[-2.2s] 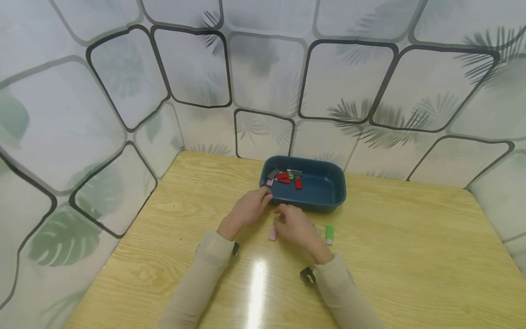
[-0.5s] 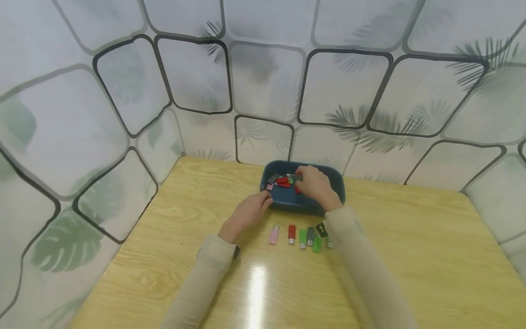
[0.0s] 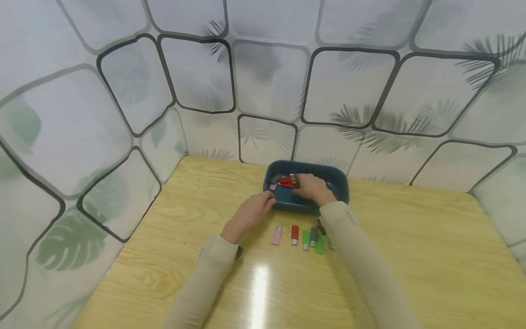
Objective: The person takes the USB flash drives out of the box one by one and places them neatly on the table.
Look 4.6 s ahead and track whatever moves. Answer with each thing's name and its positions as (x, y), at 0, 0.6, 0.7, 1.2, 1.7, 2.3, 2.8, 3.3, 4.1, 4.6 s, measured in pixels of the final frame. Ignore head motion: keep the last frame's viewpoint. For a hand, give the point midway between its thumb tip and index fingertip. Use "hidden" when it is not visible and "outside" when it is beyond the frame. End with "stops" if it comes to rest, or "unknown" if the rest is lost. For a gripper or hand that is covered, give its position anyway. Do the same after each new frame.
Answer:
red USB flash drive: hidden hidden hidden hidden hidden hidden (303, 183) (308, 183) (318, 192) (318, 193)
right hand: (294, 190) (299, 190) (299, 190) (300, 186) (301, 188) (302, 181) (300, 180) (304, 180) (314, 190) (315, 191)

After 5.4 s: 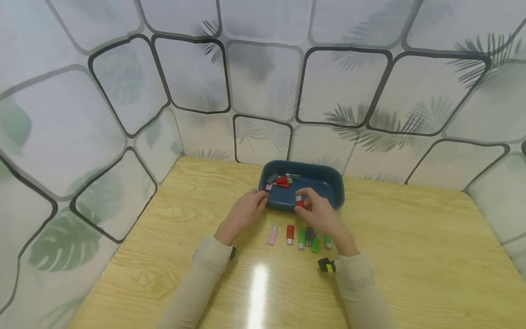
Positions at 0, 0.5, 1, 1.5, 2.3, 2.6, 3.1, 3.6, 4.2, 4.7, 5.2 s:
red USB flash drive: (300, 203) (284, 222) (280, 230) (280, 240) (279, 256) stops
right hand: (296, 202) (278, 221) (271, 230) (269, 238) (269, 243) (270, 244) (273, 247) (275, 246) (276, 240) (289, 219) (301, 203)

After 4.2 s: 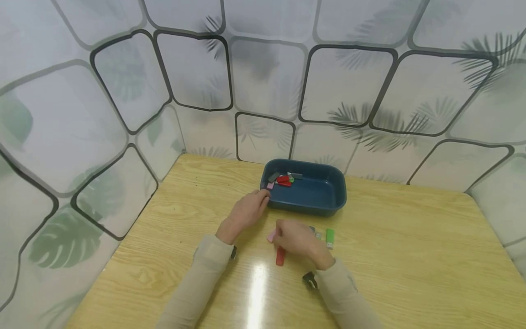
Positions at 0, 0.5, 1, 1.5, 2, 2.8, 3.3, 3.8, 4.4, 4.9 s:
right hand: (277, 238) (290, 218) (303, 202) (306, 190) (303, 179) (298, 179) (296, 178) (295, 178) stops

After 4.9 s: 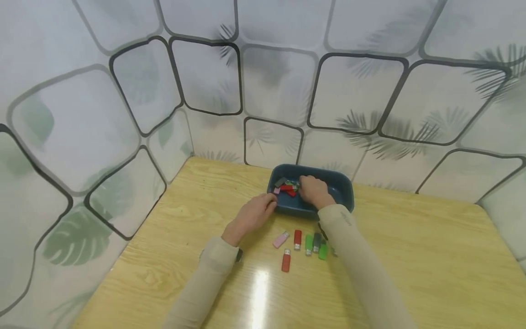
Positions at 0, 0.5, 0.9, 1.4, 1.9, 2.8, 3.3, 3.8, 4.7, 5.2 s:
gray USB flash drive: (299, 186) (306, 187) (312, 188) (317, 190) (319, 193) (322, 203) (318, 209) (308, 220) (293, 267) (296, 273)
right hand: (302, 188) (307, 190) (310, 191) (312, 189) (313, 191) (316, 202) (312, 209) (302, 220) (285, 256) (285, 263)

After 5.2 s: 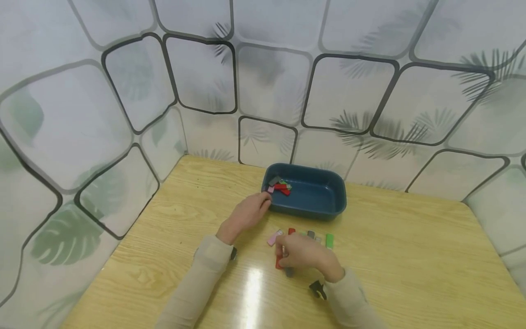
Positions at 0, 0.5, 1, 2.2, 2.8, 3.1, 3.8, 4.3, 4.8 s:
right hand: (279, 261) (279, 258) (282, 256) (283, 249) (285, 243) (291, 238) (304, 201) (296, 183) (280, 195)

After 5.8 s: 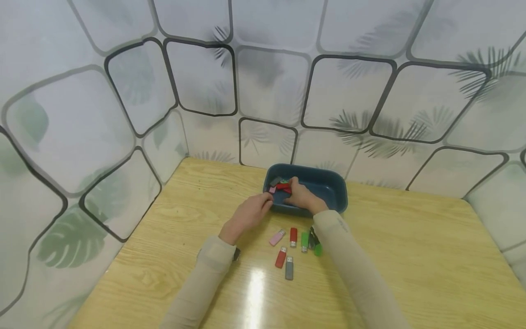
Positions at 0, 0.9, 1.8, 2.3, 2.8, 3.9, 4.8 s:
red USB flash drive: (283, 186) (283, 190) (284, 189) (287, 182) (294, 182) hidden hidden
right hand: (286, 192) (284, 193) (287, 192) (291, 185) (297, 183) (303, 178) (304, 196)

